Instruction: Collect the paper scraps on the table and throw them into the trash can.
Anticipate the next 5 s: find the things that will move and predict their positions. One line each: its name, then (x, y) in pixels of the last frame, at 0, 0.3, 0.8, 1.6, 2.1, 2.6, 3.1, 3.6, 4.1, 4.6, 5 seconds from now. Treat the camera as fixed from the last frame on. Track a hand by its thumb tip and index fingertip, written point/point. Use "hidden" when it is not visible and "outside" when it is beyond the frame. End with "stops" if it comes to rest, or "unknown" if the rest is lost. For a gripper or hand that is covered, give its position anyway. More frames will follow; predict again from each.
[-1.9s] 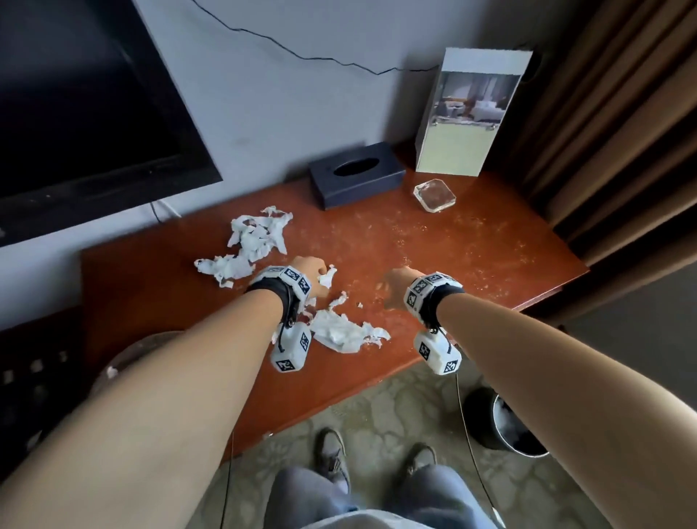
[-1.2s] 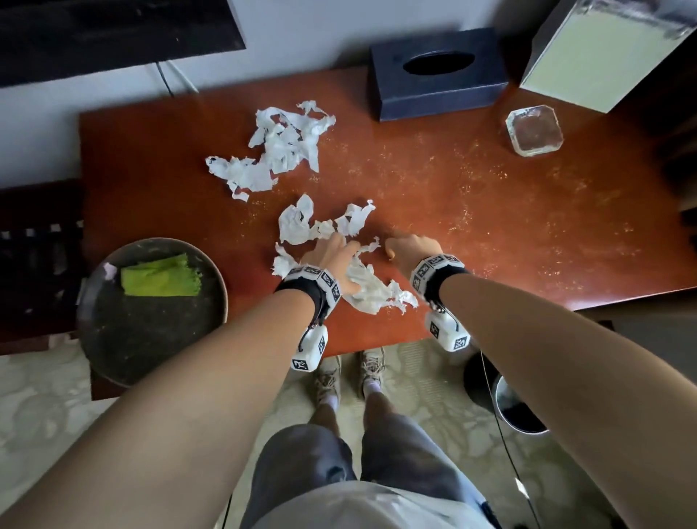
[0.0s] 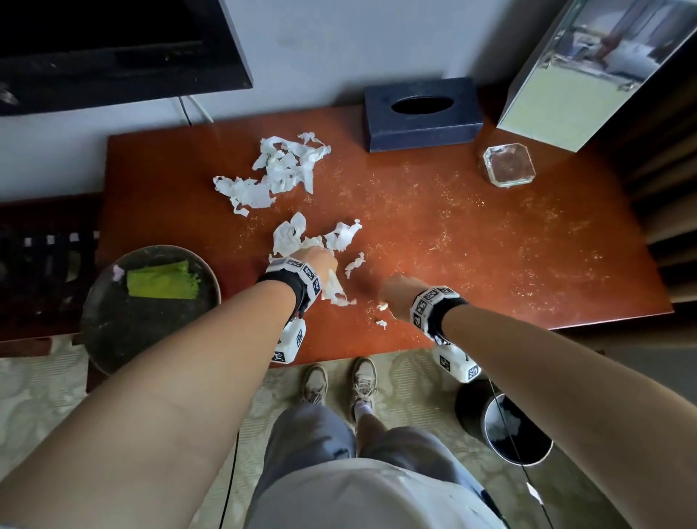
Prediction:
white paper scraps: (332, 288) (328, 288) (289, 287) (279, 273) (275, 239) (297, 229) (299, 222) (247, 174) (247, 183) (238, 158) (276, 143)
white paper scraps: (382, 305) (375, 318) (375, 282) (346, 249) (331, 270) (343, 231) (331, 232) (318, 169) (304, 158) (307, 153) (320, 162)
left hand: (320, 266)/(324, 264) (323, 274)/(323, 264) (287, 269)/(291, 263) (278, 281)/(275, 269) (275, 250)/(271, 241) (311, 245)/(289, 220) (304, 237)/(301, 222) (249, 182)/(246, 169) (246, 207)/(239, 178) (234, 166)/(234, 161) (293, 180)/(282, 146)
right hand: (393, 297)/(376, 298) (381, 319)/(375, 310) (383, 276)/(375, 274) (356, 250)/(350, 251) (332, 271)/(322, 267) (359, 217)/(347, 216) (340, 226)/(334, 228) (319, 167)/(318, 174) (304, 177)/(302, 153) (317, 149)/(316, 148) (326, 150)/(336, 148)

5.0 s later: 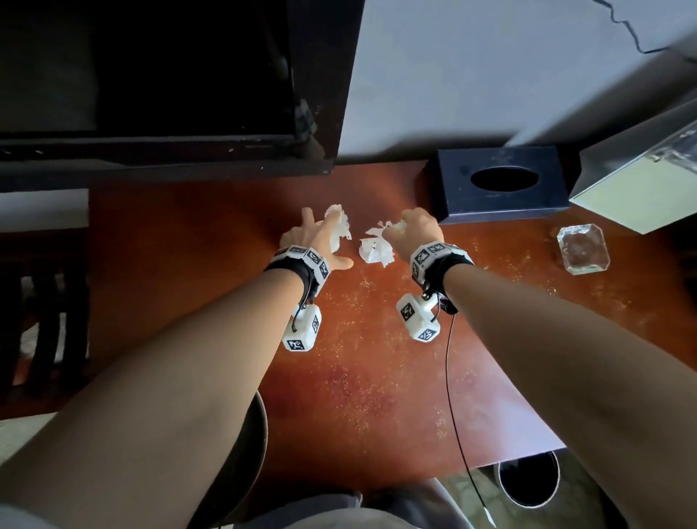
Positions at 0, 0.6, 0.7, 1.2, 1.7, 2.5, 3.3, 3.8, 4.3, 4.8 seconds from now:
white paper scraps: (337, 224) (309, 234) (297, 235) (287, 265) (288, 252) (250, 264) (372, 266) (644, 445) outside (563, 479)
white paper scraps: (381, 240) (379, 255) (373, 245) (343, 223) (363, 226) (285, 255) (433, 284) (684, 478) outside (568, 501)
left hand: (351, 263)/(334, 216) (302, 233)/(300, 225) (293, 237)/(287, 234) (293, 273)/(278, 254) (283, 254)/(277, 247) (244, 272)/(237, 273) (367, 279)/(365, 266) (629, 452)/(617, 442) outside (557, 488)/(561, 469)
right hand: (393, 228)/(399, 221) (389, 250)/(386, 242) (390, 240)/(381, 236) (344, 228)/(348, 214) (371, 210)/(358, 215) (281, 256)/(278, 253) (436, 285)/(427, 275) (672, 472)/(662, 466) outside (562, 504)/(567, 497)

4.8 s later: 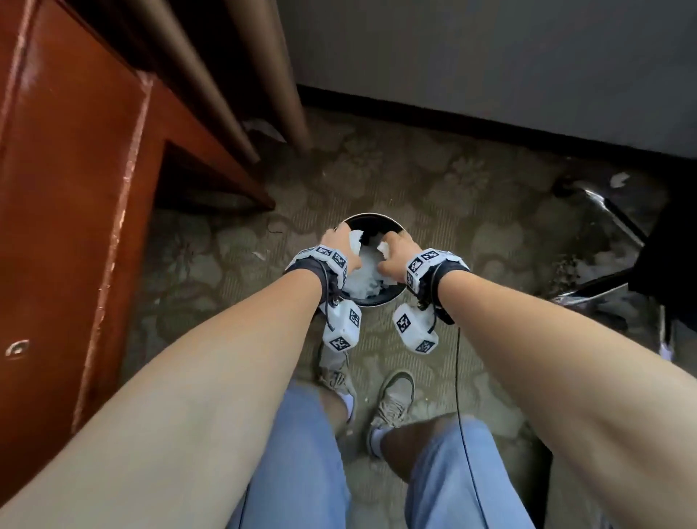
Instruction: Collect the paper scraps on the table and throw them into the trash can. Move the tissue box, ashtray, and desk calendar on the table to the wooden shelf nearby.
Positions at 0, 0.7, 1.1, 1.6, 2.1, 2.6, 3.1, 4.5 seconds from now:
white paper scraps: (355, 242) (357, 278) (357, 278) (357, 278) hidden hidden hidden hidden
white paper scraps: (383, 249) (378, 277) (378, 277) (378, 277) hidden hidden hidden hidden
left hand: (355, 263)/(343, 238) (364, 253)/(352, 210) (112, 178)/(82, 24) unknown
right hand: (378, 266)/(385, 243) (392, 248)/(394, 214) (290, 153)/(285, 55) unknown

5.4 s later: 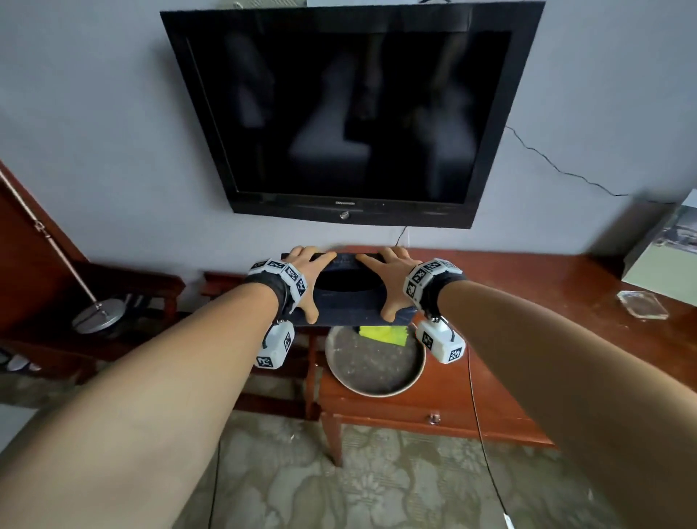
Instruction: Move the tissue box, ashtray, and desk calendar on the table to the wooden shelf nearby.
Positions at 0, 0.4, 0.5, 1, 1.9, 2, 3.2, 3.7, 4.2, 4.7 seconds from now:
dark blue tissue box: (347, 289) (255, 292) (247, 292) (246, 289) (276, 303) (275, 300) hidden hidden hidden hidden
left hand: (311, 321)/(332, 253) (218, 319)/(249, 264) (212, 317)/(241, 266) (219, 306)/(242, 271) (258, 320)/(273, 291) (257, 315)/(271, 289) (432, 266)/(445, 237) (588, 283)/(591, 258) (651, 266)/(644, 244) (661, 292)/(638, 272)
right hand: (389, 321)/(359, 255) (281, 319)/(267, 264) (272, 316)/(260, 266) (262, 308)/(258, 271) (288, 322)/(288, 293) (285, 318)/(288, 293) (479, 291)/(495, 271) (667, 302)/(671, 288) outside (692, 302)/(675, 285)

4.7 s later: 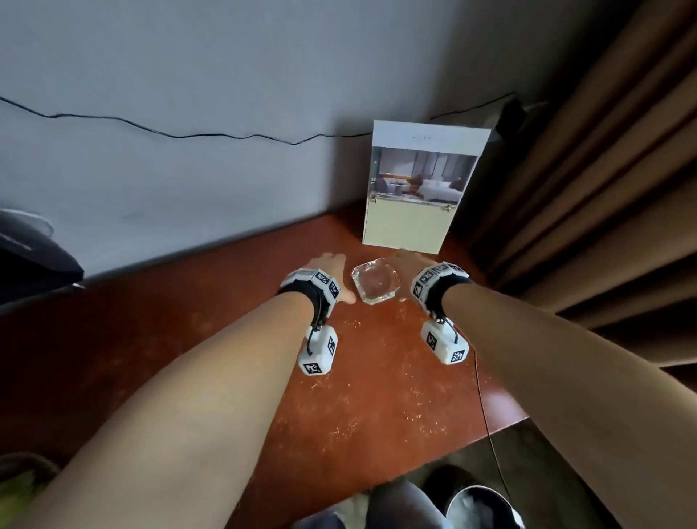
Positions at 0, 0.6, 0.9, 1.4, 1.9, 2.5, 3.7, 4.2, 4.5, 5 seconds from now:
square glass ashtray: (376, 280) (381, 281) (381, 278) (343, 261) (177, 358) outside outside outside outside outside
left hand: (356, 301)/(342, 263) (377, 308)/(365, 267) (376, 306)/(363, 267) (337, 301)/(330, 240) (181, 389)/(181, 287) outside outside outside outside outside
right hand: (395, 298)/(385, 268) (398, 303)/(372, 258) (394, 303)/(373, 256) (357, 295)/(353, 245) (205, 402)/(198, 281) outside outside outside outside outside

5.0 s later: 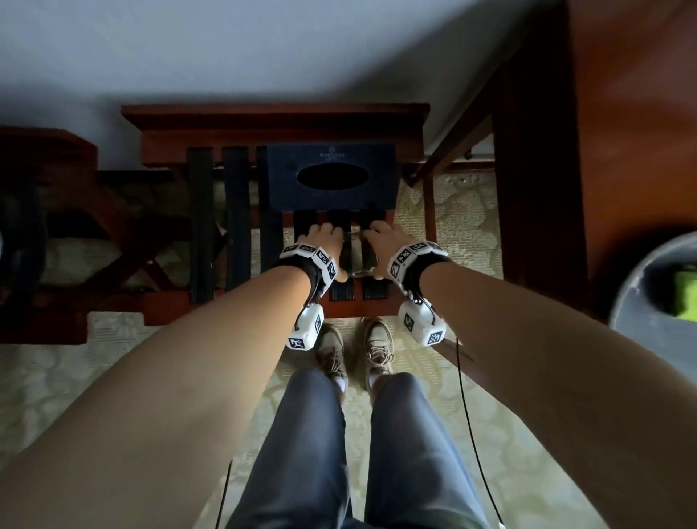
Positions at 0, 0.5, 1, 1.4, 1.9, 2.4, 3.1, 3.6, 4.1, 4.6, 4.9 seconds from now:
square glass ashtray: (357, 254) (399, 332) hidden hidden hidden hidden hidden hidden hidden hidden hidden
left hand: (346, 279)/(337, 238) (541, 219)/(515, 119) unknown
right hand: (376, 273)/(366, 235) (589, 235)/(567, 174) unknown

